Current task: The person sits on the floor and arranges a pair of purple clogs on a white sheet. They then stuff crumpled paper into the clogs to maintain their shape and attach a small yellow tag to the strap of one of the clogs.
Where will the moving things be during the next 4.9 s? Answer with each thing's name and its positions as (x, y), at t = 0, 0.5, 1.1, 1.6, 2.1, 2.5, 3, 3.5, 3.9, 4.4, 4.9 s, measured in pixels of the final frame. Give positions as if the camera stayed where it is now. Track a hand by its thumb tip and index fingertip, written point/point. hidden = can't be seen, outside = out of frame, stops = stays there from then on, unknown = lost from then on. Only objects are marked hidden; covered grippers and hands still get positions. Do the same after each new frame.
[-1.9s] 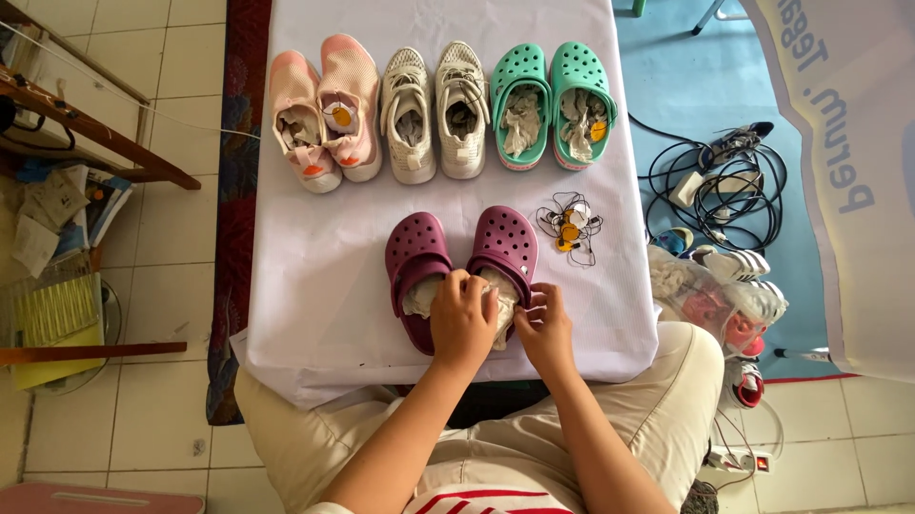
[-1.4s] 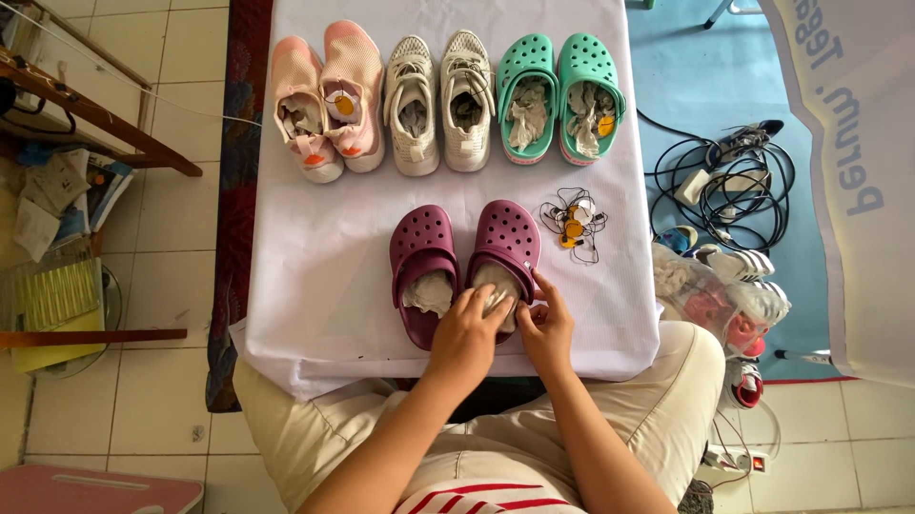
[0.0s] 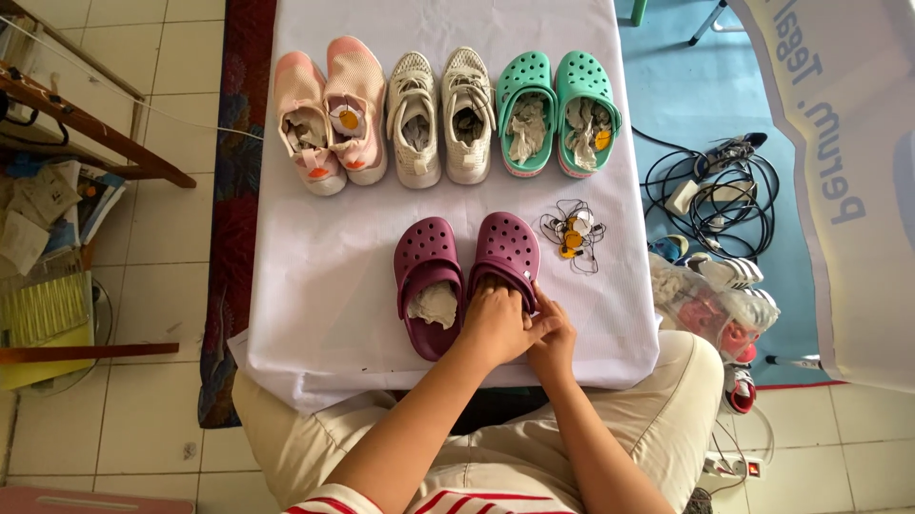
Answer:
crumpled paper: (495, 284) (498, 290) (502, 297) (502, 297) (502, 297) (502, 297) (502, 297) (504, 299) (505, 298) stops
left hand: (554, 328)/(515, 307) (567, 317)/(522, 304) (478, 324)/(480, 318) (485, 313)/(447, 299) (486, 318)/(450, 291) (493, 319)/(488, 294) (500, 318)/(498, 304) (487, 323)/(492, 301) (485, 314)/(488, 299) (488, 308)/(488, 298) (496, 316)/(498, 294)
right hand: (518, 315)/(536, 285) (517, 318)/(536, 284) (526, 313)/(538, 285) (527, 314)/(540, 287) (526, 314)/(538, 289) (528, 312)/(539, 293) (530, 312)/(537, 296) (530, 312)/(537, 297) (525, 321)/(548, 295) (508, 320)/(528, 311) (514, 323)/(520, 316)

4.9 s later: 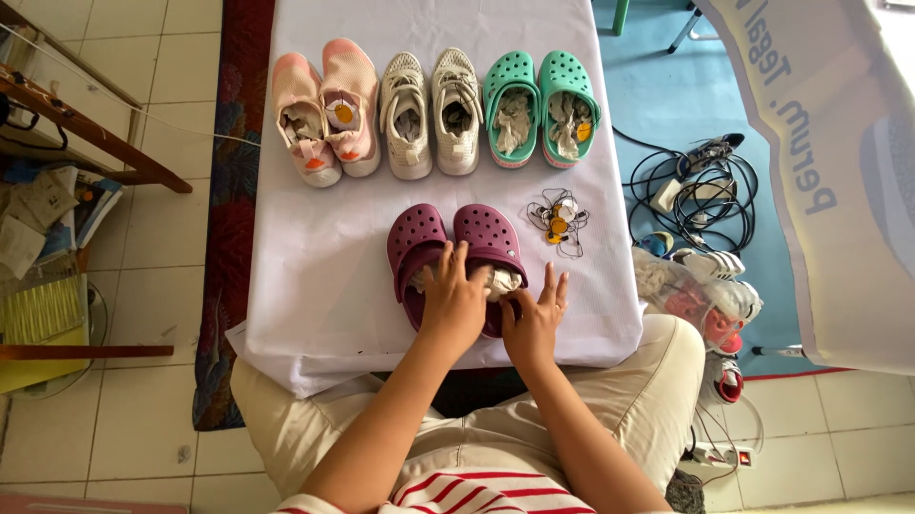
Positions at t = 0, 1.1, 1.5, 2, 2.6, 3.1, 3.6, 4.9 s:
left hand: (485, 294)/(487, 274) (494, 311)/(495, 296) (478, 319)/(497, 301) (436, 293)/(432, 279) (440, 313)/(445, 309) (459, 298)/(440, 275) (465, 280)/(449, 285) (460, 295)/(450, 274)
right hand: (503, 304)/(508, 298) (508, 337)/(504, 328) (501, 332)/(503, 325) (482, 315)/(491, 301) (443, 338)/(443, 326) (439, 354)/(447, 339) (435, 361)/(442, 349) (478, 332)/(470, 330)

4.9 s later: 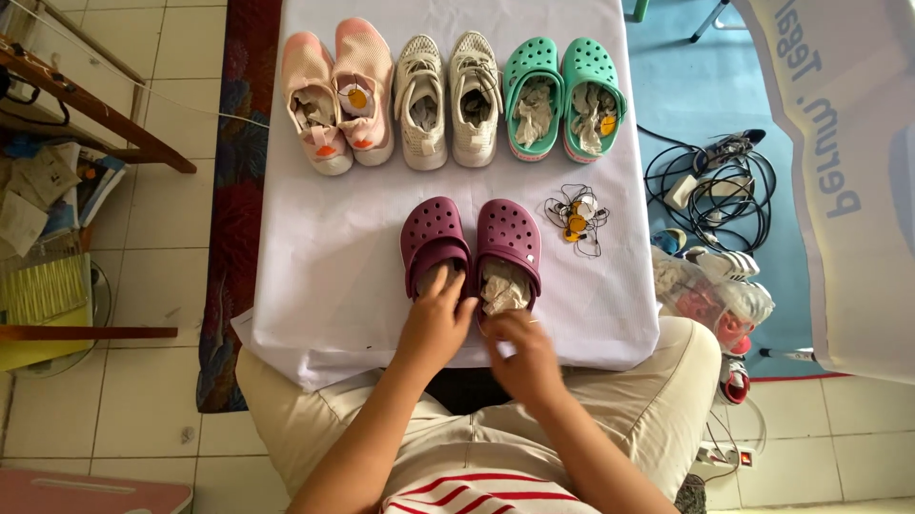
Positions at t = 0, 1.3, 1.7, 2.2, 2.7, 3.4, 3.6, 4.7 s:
left hand: (473, 297)/(463, 274) (442, 308)/(430, 285) (443, 316)/(436, 282) (471, 284)/(471, 259) (483, 277)/(493, 256) (486, 264)/(488, 257) (487, 260)/(487, 252) (423, 281)/(410, 252)
right hand: (491, 335)/(483, 333) (529, 292)/(537, 278) (530, 293)/(540, 275) (519, 291)/(538, 263) (527, 295)/(538, 268) (537, 284)/(540, 264) (538, 283)/(534, 261) (524, 295)/(530, 271)

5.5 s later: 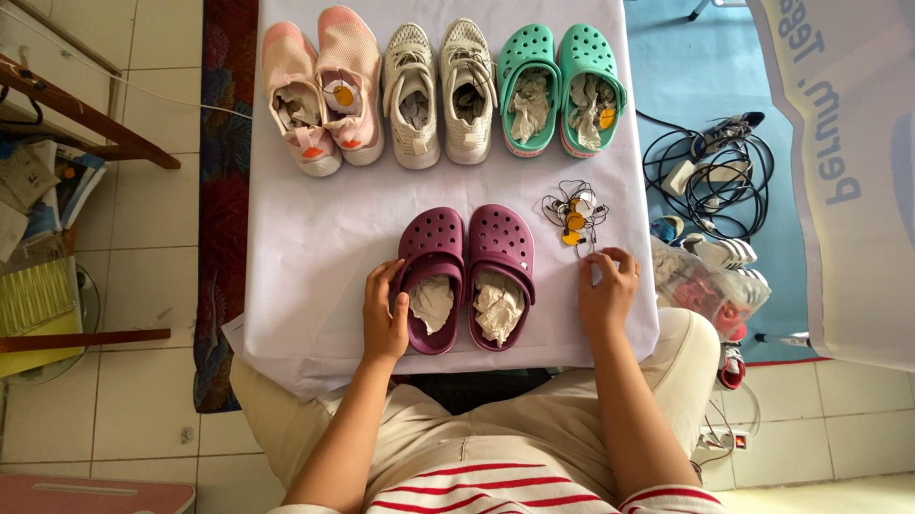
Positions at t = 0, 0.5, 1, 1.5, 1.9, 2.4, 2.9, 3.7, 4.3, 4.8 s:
yellow tag with black string: (570, 240) (562, 275) (562, 274) (560, 274) (598, 255) (627, 264) (525, 317) (476, 306) (525, 306) (543, 289)
left hand: (402, 292)/(403, 261) (402, 292)/(402, 261) (403, 291)/(402, 261) (404, 291)/(403, 261) (403, 291)/(403, 261) (395, 290)/(392, 264) (536, 324)/(532, 315) (483, 304)/(484, 299) (475, 296)/(474, 273) (478, 274)/(489, 257)
right hand: (585, 265)/(587, 265) (570, 299)/(573, 297) (567, 284)/(577, 279) (563, 287)/(567, 287) (601, 266)/(601, 267) (637, 279)/(636, 276) (534, 321)/(535, 321) (539, 327)/(538, 327) (570, 314)/(569, 313) (589, 298)/(590, 297)

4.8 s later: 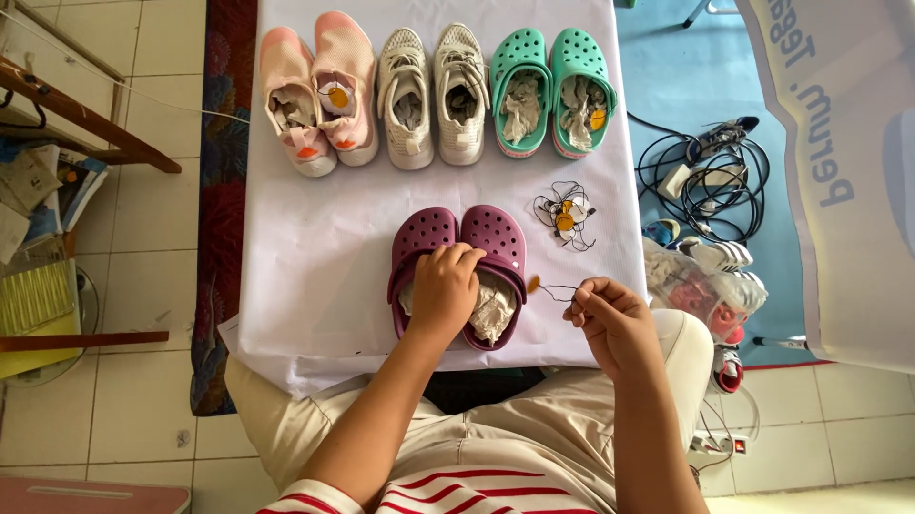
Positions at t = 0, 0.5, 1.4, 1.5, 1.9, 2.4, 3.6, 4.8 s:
yellow tag with black string: (533, 284) (509, 289) (513, 307) (513, 308) (510, 303) (505, 301) (493, 353) (506, 326)
left hand: (471, 271)/(482, 255) (498, 284)/(514, 269) (519, 318)/(517, 312) (519, 320)/(519, 315) (511, 311)/(511, 308) (512, 311)/(511, 306) (488, 307)/(503, 314) (507, 328)/(508, 324)
right hand: (579, 294)/(580, 292) (548, 295)/(548, 294) (516, 310)/(519, 307) (514, 311)/(517, 307) (530, 300)/(530, 282) (521, 304)/(524, 297) (548, 312)/(549, 311) (515, 331)/(517, 322)

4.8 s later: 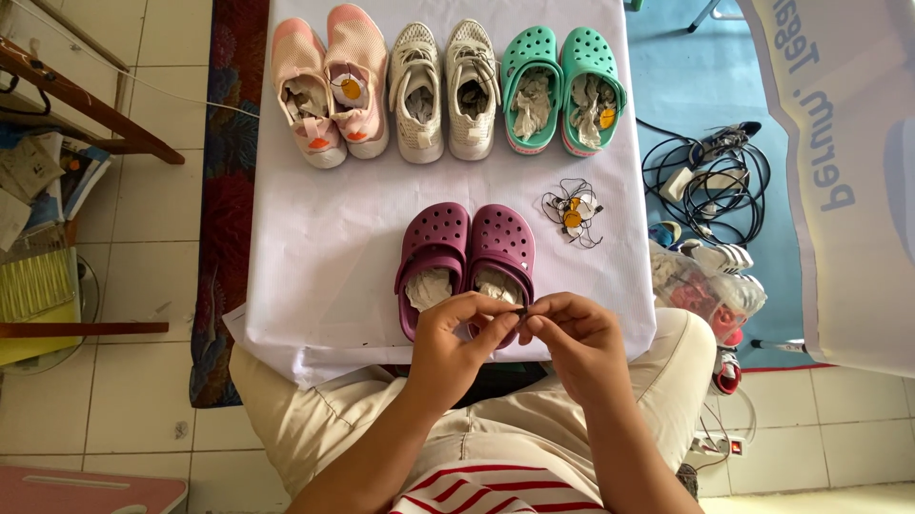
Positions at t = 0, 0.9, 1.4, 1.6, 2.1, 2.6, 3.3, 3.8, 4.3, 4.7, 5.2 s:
yellow tag with black string: (518, 316) (518, 318) (517, 318) (517, 315) (519, 322) (522, 320) (521, 313) (534, 286) (526, 267) stops
left hand: (520, 317)/(521, 313) (519, 324)/(527, 322) (520, 323)/(521, 321) (519, 319)/(522, 322) (524, 320)/(531, 337) (525, 316)/(524, 340) (520, 317)/(519, 306) (493, 286)/(493, 280) (509, 282)/(512, 276) (512, 280)/(510, 277) (513, 274)/(508, 273)
right hand: (526, 321)/(528, 313) (522, 318)/(521, 305) (521, 321)/(522, 311) (538, 309)/(536, 303) (524, 321)/(524, 311) (526, 319)/(525, 311) (519, 313)/(520, 308) (544, 284)/(543, 283) (536, 274)/(536, 274) (537, 274)/(536, 274) (535, 258)/(536, 257)

